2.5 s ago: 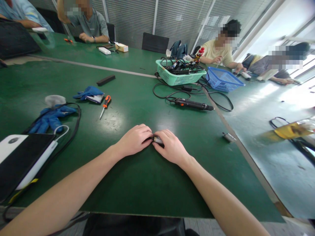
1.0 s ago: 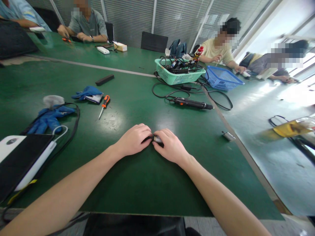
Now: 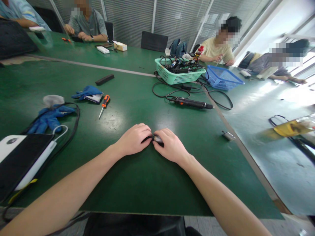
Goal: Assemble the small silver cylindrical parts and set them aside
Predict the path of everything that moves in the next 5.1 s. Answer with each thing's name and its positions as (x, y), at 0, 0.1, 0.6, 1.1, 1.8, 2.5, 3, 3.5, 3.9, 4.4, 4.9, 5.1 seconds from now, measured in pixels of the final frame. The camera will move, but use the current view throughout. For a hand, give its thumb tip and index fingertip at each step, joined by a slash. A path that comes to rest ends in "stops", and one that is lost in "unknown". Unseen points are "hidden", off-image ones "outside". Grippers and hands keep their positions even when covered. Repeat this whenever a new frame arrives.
silver cylindrical part with black end: (157, 139) (157, 139) (157, 139) (157, 139) (192, 132) (216, 127) (191, 129) (159, 131) (156, 132) (153, 128) stops
silver cylindrical part with black end: (228, 136) (228, 136) (228, 136) (228, 136) (228, 136) hidden hidden hidden (166, 131) (167, 137) (159, 140) (159, 140)
left hand: (151, 139)/(152, 139) (151, 139)/(152, 139) (151, 139)/(152, 139) (151, 139)/(152, 139) (153, 140)/(150, 137) (152, 139)/(150, 139) (152, 138)/(151, 139) (151, 136)/(152, 130) (152, 138)/(152, 133) (148, 131)/(151, 126) stops
right hand: (155, 142)/(153, 137) (155, 142)/(153, 137) (155, 141)/(153, 137) (156, 141)/(153, 137) (162, 140)/(155, 137) (216, 128)/(212, 125) unknown

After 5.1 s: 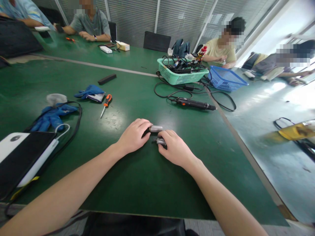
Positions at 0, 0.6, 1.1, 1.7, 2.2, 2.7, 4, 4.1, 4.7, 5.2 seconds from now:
left hand: (149, 133)/(153, 128) (152, 142)/(151, 142) stops
right hand: (162, 144)/(159, 140) (161, 144)/(158, 140) (160, 144)/(157, 140) (159, 145)/(155, 141) (158, 145)/(154, 141) stops

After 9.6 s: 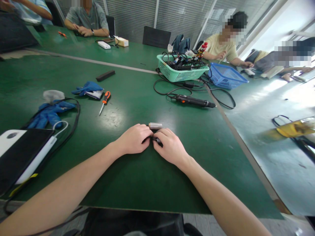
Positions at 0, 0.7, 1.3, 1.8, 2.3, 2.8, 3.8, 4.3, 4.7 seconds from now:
silver cylindrical part with black end: (157, 140) (157, 140) (155, 140) (155, 141) (155, 141) (155, 141) (193, 126) (219, 126) (220, 127)
left hand: (149, 139)/(151, 140) (149, 139)/(151, 140) (148, 139)/(149, 140) (148, 139)/(149, 140) (148, 139)/(149, 140) (148, 138)/(149, 140) (148, 138)/(150, 140) (148, 138)/(150, 140) (147, 132)/(149, 132)
right hand: (155, 140)/(153, 140) (155, 140)/(152, 140) (154, 140)/(151, 141) (153, 140)/(151, 141) (153, 140)/(150, 141) (153, 141)/(150, 141) (191, 129)/(189, 127) (214, 127)/(214, 126) (210, 121)/(216, 120)

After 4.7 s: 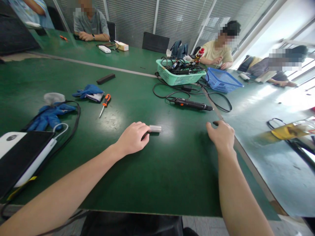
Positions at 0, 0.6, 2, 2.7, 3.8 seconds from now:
silver cylindrical part with black end: (155, 129) (155, 133) (156, 138) stops
left hand: (147, 135)/(149, 135) (153, 137)/(153, 132) (151, 139)/(151, 139) (151, 139)/(151, 139) (148, 141)/(153, 141)
right hand: (208, 123)/(213, 123) (156, 138)/(152, 129) (155, 142)/(152, 136) (155, 142)/(153, 138) (154, 142)/(154, 140)

